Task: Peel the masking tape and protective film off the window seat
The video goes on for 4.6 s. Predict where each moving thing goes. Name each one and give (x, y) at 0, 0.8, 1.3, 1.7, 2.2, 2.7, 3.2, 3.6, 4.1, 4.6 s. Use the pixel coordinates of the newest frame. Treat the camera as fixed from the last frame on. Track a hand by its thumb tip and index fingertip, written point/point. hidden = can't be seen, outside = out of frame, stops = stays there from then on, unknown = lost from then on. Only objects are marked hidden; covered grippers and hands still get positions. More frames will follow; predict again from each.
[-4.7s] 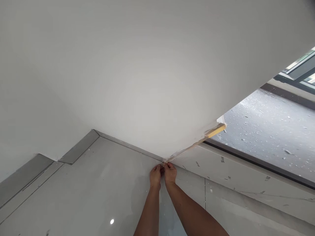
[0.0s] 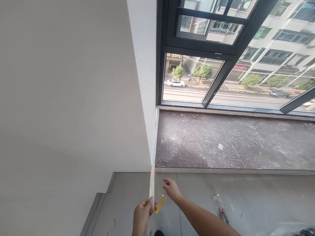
paint-covered yellow masking tape strip: (152, 187) (171, 151) (171, 128) (171, 107) (179, 78) (191, 101) (194, 123) (188, 129) (172, 138) (173, 138)
left hand: (155, 196)/(154, 198) (178, 147)/(167, 152) (190, 140)/(187, 141) (169, 133)/(169, 135) (162, 119)/(163, 117) (177, 111)/(177, 114) (195, 118)/(190, 120) (185, 127)/(184, 128) (170, 139)/(168, 139) (166, 134)/(166, 134)
right hand: (165, 188)/(162, 182) (165, 142)/(166, 143) (168, 122)/(169, 123) (172, 104)/(176, 106) (181, 68)/(182, 78) (194, 99)/(195, 102) (196, 120)/(196, 121) (197, 133)/(193, 131) (160, 122)/(159, 124) (158, 123)/(158, 124)

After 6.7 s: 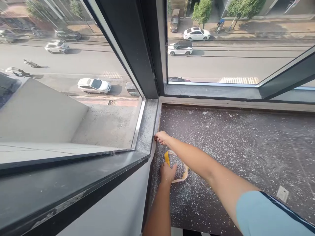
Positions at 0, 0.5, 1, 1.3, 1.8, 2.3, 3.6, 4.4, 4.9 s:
paint-covered yellow masking tape strip: (185, 172) (186, 168) (186, 164) (186, 161) (187, 161) (186, 161) (186, 160) stops
paint-covered yellow masking tape strip: (157, 128) (156, 128) (155, 127) (155, 125) (154, 116) (155, 106) (161, 86) (175, 107) (182, 112)
right hand: (154, 138)/(155, 139) (154, 133)/(157, 133) (152, 131)/(155, 130) (152, 126)/(155, 125) (152, 113)/(155, 111) (150, 102)/(156, 99) (160, 68)/(167, 69) (199, 114)/(196, 116) (162, 101)/(161, 102)

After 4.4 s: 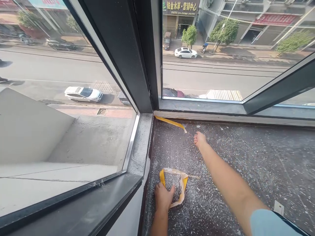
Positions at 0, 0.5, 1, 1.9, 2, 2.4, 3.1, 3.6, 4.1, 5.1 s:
paint-covered yellow masking tape strip: (170, 122) (178, 126) hidden hidden hidden (171, 127) hidden hidden hidden (164, 128)
right hand: (195, 129)/(191, 131) (157, 116)/(157, 117) unknown

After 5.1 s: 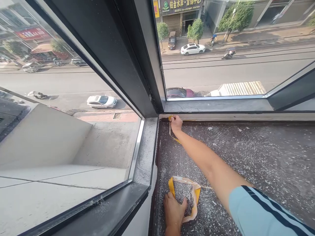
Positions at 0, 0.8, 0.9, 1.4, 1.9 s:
paint-covered yellow masking tape strip: (171, 131) (178, 128) (179, 127) (199, 119) (219, 114)
right hand: (173, 117)/(172, 119) (185, 114)/(183, 115) (187, 113)/(186, 115) (206, 109)/(204, 111) (230, 105)/(230, 107)

